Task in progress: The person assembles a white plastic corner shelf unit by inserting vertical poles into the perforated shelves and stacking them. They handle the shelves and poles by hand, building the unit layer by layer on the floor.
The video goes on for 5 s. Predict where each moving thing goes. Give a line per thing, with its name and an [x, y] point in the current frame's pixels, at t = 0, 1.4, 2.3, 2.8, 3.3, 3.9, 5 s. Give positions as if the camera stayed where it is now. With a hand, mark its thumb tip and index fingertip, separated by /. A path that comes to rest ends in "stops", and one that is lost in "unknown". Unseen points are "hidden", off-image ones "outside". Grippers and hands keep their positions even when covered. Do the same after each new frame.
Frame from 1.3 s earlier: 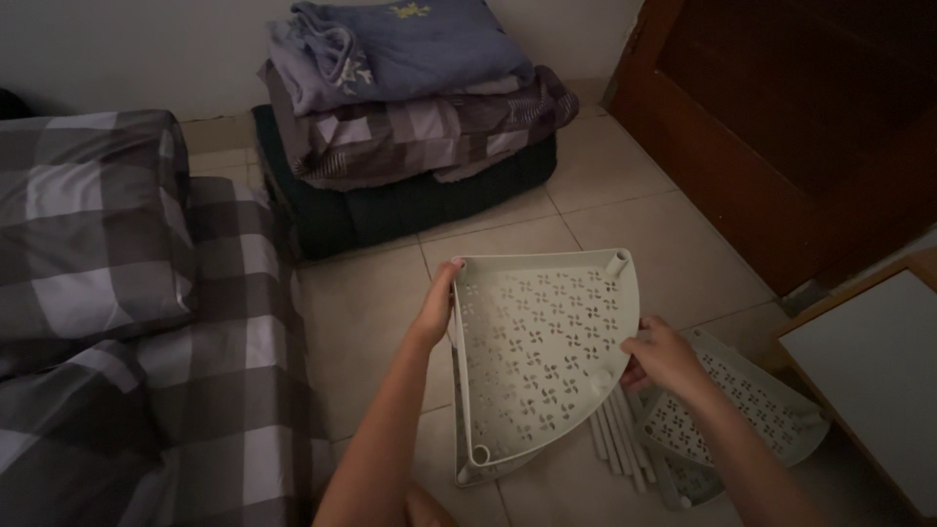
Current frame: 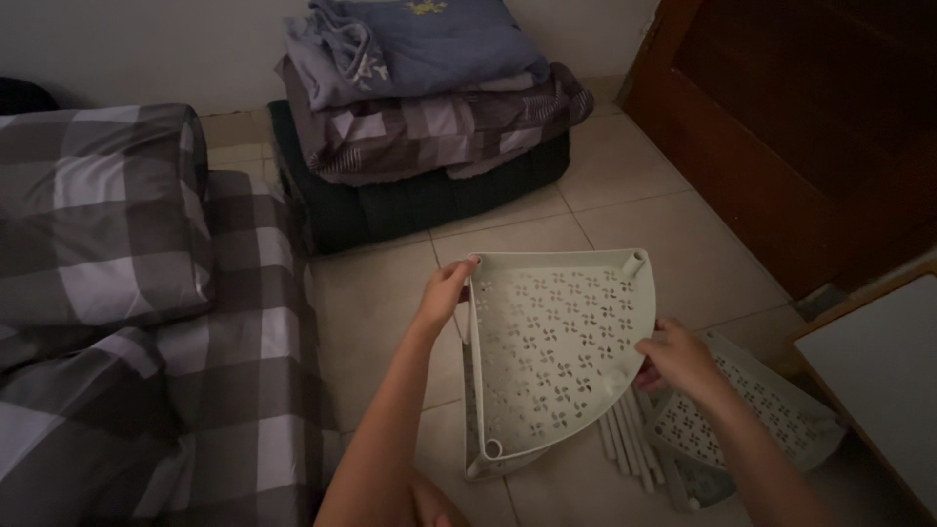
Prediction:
white perforated corner shelf: [556, 348] [558, 347] [588, 328] [586, 336] [567, 335] [566, 333] [487, 309]
white corner shelf base with poles: [480, 454] [480, 454] [480, 454] [480, 454] [480, 454] [467, 425] [477, 409]
left hand: [472, 259]/[480, 268] [472, 256]/[474, 244] [466, 295]/[473, 277] [480, 280]/[472, 279] [472, 279]/[475, 281] [467, 274]/[474, 284] [608, 363]/[599, 349]
right hand: [637, 341]/[644, 324] [640, 342]/[646, 325] [662, 300]/[655, 285] [655, 294]/[652, 290] [638, 307]/[633, 305] [633, 303]/[635, 310] [593, 364]/[601, 345]

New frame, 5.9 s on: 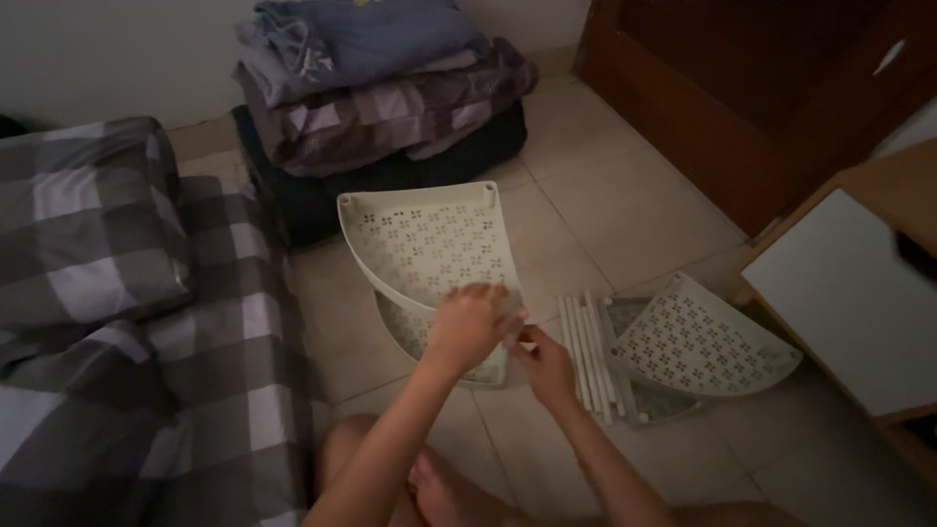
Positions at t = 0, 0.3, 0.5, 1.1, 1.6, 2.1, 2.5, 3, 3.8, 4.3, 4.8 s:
white perforated corner shelf: [433, 249] [427, 247] [429, 248] [424, 252] [435, 251] [431, 248] [430, 254] [434, 265] [437, 275] [467, 272] [453, 265]
white corner shelf base with poles: [417, 340] [414, 337] [414, 337] [414, 337] [414, 337] [414, 337] [408, 342] [450, 359] [428, 374] [420, 358] [402, 338]
white plastic pole: hidden hidden hidden [556, 345] [627, 257] [546, 245] [520, 265] [338, 292] [322, 289] [330, 237] [307, 199]
white plastic pole: hidden hidden hidden hidden hidden hidden hidden hidden [621, 225] [571, 262] [527, 287]
left hand: [519, 313]/[501, 293] [525, 314]/[511, 271] [526, 329]/[510, 275] [526, 350]/[507, 280] [524, 339]/[505, 315] [524, 334]/[504, 314] [505, 349]/[491, 330] [394, 373]/[328, 343] [518, 312]/[513, 304] [519, 338]/[515, 331] [481, 349]/[475, 337]
right hand: [511, 343]/[516, 332] [512, 368]/[517, 349] [553, 395]/[563, 376] [560, 396]/[569, 381] [540, 314]/[537, 305] [515, 321]/[521, 304] [543, 321]/[549, 304] [580, 402]/[587, 393] [544, 289]/[546, 275] [547, 331]/[551, 315] [560, 354]/[561, 332]

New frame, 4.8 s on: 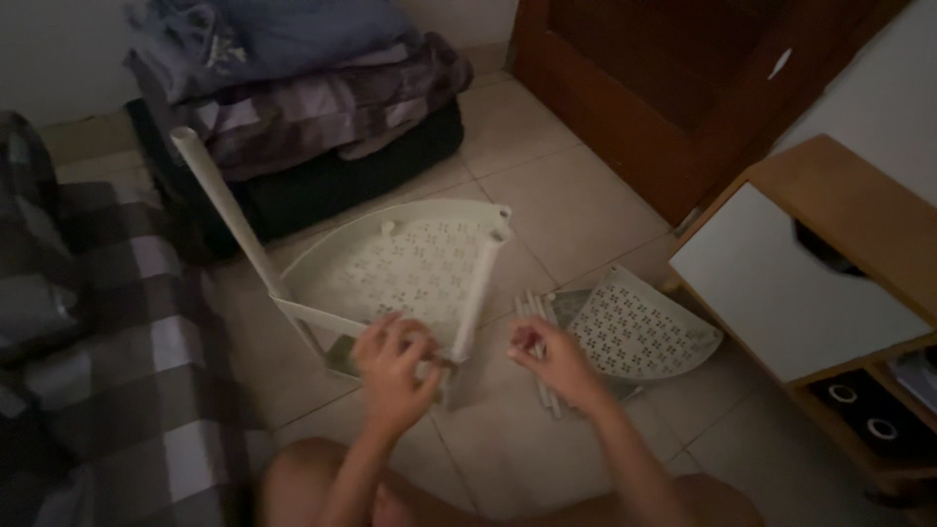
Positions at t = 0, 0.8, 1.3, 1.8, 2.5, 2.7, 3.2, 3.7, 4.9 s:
white perforated corner shelf: [398, 275] [406, 275] [411, 285] [409, 282] [404, 281] [404, 281] [407, 285] [410, 281] [443, 290]
white corner shelf base with poles: [348, 356] [383, 370] [461, 374] [393, 383] [393, 383] [393, 383] [393, 383] [393, 383] [437, 414]
white perforated corner shelf: [637, 329] [637, 329] [637, 329] [637, 329] [637, 329] [637, 329] [637, 329] [639, 328] [564, 107]
white plastic pole: [228, 212] [237, 177] [293, 125] [307, 119] [307, 119] [307, 119] [307, 119] [307, 119] [489, 179]
white plastic pole: [477, 296] [421, 310] [291, 298] [283, 287] [283, 287] [283, 287] [283, 287] [283, 287] [325, 192]
white plastic pole: hidden hidden [538, 331] [633, 269] [555, 250] [552, 248] [542, 257] [542, 257] [499, 349]
left hand: [434, 360]/[427, 348] [493, 302]/[489, 270] [449, 346]/[458, 334] [500, 335]/[496, 331] [496, 338]/[491, 334] [495, 335]/[490, 332] [492, 338]/[485, 334] [493, 343]/[488, 338] [454, 356]/[467, 351]
right hand: [513, 356]/[512, 334] [549, 396]/[551, 378] [530, 372]/[527, 357] [541, 313]/[539, 303] [511, 322]/[533, 306] [508, 320]/[525, 302] [574, 373]/[574, 372] [632, 361]/[640, 357] [703, 118]/[699, 94]

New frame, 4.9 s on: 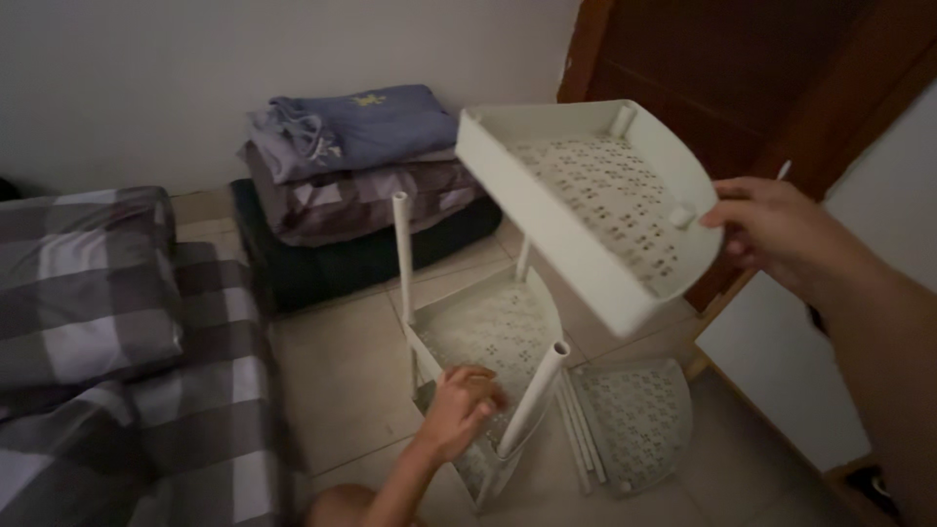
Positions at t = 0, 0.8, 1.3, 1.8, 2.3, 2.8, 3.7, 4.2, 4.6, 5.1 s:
white perforated corner shelf: [488, 344] [471, 354] [471, 354] [471, 354] [471, 354] [471, 354] [471, 354] [521, 365] [476, 353] [442, 358]
white corner shelf base with poles: [471, 461] [441, 435] [441, 435] [441, 435] [441, 435] [441, 435] [441, 435] [508, 451] [473, 438] [541, 453]
white perforated corner shelf: [593, 205] [523, 219] [522, 214] [521, 213] [521, 219] [519, 221] [516, 220] [524, 220] [476, 209] [477, 216]
white plastic pole: [526, 256] hidden hidden hidden hidden hidden hidden hidden [596, 281] [590, 339]
white plastic pole: [404, 258] [400, 265] [403, 274] [400, 266] [401, 264] [403, 263] [403, 263] [422, 271] hidden hidden
white plastic pole: [531, 403] [527, 404] [527, 404] [527, 404] [527, 404] [531, 376] [527, 380] [463, 376] [447, 353] [404, 288]
left hand: [492, 404]/[500, 406] [370, 211]/[388, 193] [368, 181]/[424, 178] [392, 159]/[418, 184] [399, 213]/[352, 200] [543, 354]/[541, 342] [541, 356]/[544, 347] [477, 341]/[439, 308] [324, 266]/[308, 250] [604, 285]/[604, 248]
right hand: [704, 219]/[701, 200] [631, 207]/[621, 184] [633, 206]/[630, 184] [632, 209]/[634, 182] [629, 210]/[627, 190] [627, 218]/[625, 196] [621, 221]/[624, 197] [627, 230]/[663, 190] [604, 273]/[620, 225] [593, 309]/[592, 289]

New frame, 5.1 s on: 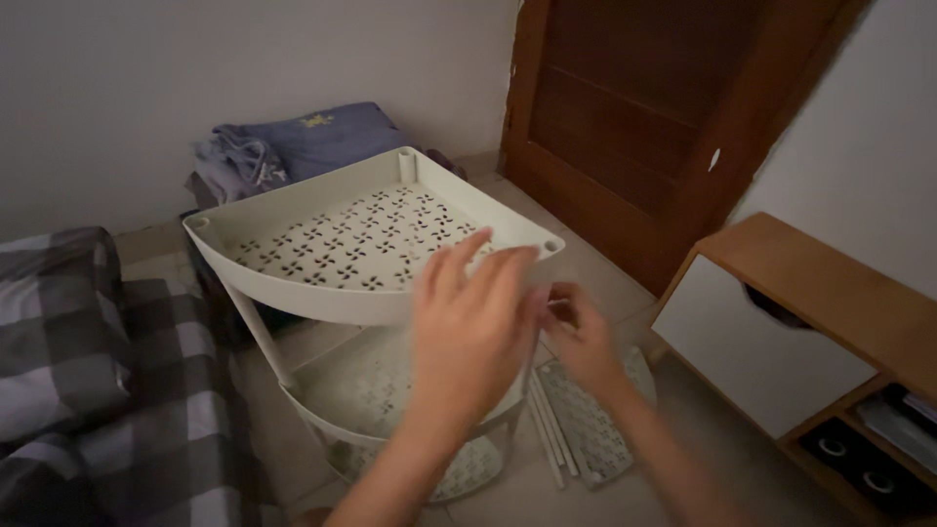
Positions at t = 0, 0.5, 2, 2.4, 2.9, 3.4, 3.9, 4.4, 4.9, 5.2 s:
white perforated corner shelf: [373, 388] [373, 388] [373, 388] [398, 377] [422, 364] [426, 378] [464, 349] [469, 328] stops
white corner shelf base with poles: [461, 468] [461, 468] [461, 468] [390, 462] [413, 448] [423, 450] [447, 433] [466, 415] stops
white perforated corner shelf: [366, 242] [375, 241] [367, 228] [381, 210] [436, 198] [427, 196] [433, 210] [449, 200] [426, 208] [433, 202]
white plastic pole: [533, 344] [532, 356] [504, 353] [470, 364] [466, 355] [457, 363] [464, 365] [471, 364] [471, 364] [435, 362]
white plastic pole: [261, 340] [261, 340] [261, 340] [254, 276] hidden hidden hidden hidden hidden hidden
white plastic pole: hidden hidden [687, 101] [539, 93] [521, 96] [487, 114] [448, 188] [332, 108] stops
white plastic pole: hidden hidden hidden hidden hidden hidden hidden hidden [542, 406] [569, 363]
left hand: [529, 292]/[522, 257] [523, 282]/[530, 270] [491, 291]/[496, 283] [456, 291]/[457, 283] [460, 282]/[453, 263] [485, 281]/[453, 258] [477, 300]/[442, 280] [478, 301]/[439, 282] [418, 302]/[368, 271] [405, 289]/[373, 301]
right hand: [542, 314]/[540, 295] [531, 325]/[532, 305] [593, 220]/[585, 192] [492, 255]/[487, 229] [480, 253]/[479, 218] [462, 253]/[471, 222] [550, 382]/[553, 381] [542, 449]/[546, 440] [539, 448]/[550, 420] [555, 377]/[553, 375]

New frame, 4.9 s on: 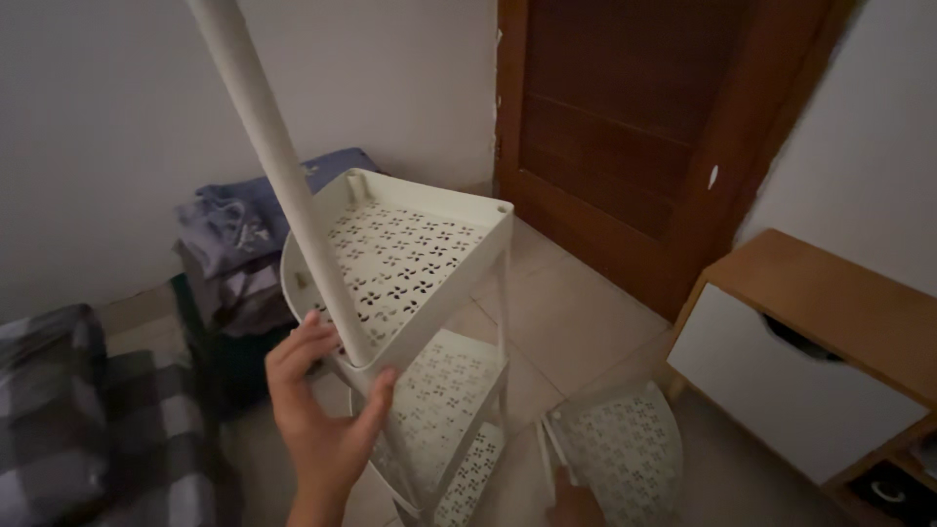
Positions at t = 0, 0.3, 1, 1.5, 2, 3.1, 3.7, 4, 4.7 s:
white perforated corner shelf: [439, 403] [439, 403] [398, 405] [429, 400] [422, 404] [434, 396] [376, 392] stops
white corner shelf base with poles: [461, 476] [461, 476] [457, 489] [427, 490] [429, 490] [463, 463] [443, 460] [453, 472] [447, 471]
white perforated corner shelf: [395, 266] [398, 263] [385, 267] [405, 248] [402, 244] [393, 273] [377, 251] stops
white plastic pole: [403, 471] [382, 459] [343, 434] [299, 392] [289, 385] hidden hidden hidden hidden
white plastic pole: [502, 300] [502, 300] [501, 343] [505, 366] [494, 378] [372, 423] [303, 393] stops
white plastic pole: hidden hidden hidden hidden hidden [533, 314] [498, 360] [510, 369] [504, 366]
white plastic pole: [281, 176] [281, 176] [264, 183] [213, 139] [204, 128] [267, 194] [274, 132] [266, 93] [267, 109]
white plastic pole: [553, 446] [578, 402] [616, 116] [573, 116] [544, 123] [255, 260] [191, 192] [190, 147] [203, 168]
white plastic pole: hidden hidden [553, 496] [553, 496] [553, 496] [563, 470] [625, 291] [605, 124] [556, 113]
left hand: [393, 370]/[333, 343] [375, 360]/[332, 386] [462, 294]/[464, 265] [450, 300]/[449, 279] [468, 299]/[453, 275] [351, 351]/[306, 319] [487, 294]/[466, 261] [494, 295]/[477, 286] [493, 291]/[470, 283]
right hand: [554, 494]/[564, 461] [565, 417]/[562, 414] [555, 188]/[580, 145] [539, 220]/[538, 174] [515, 241]/[522, 214] [576, 519]/[580, 498] [598, 347]/[591, 328] [547, 239]/[549, 215] [526, 250]/[533, 220]

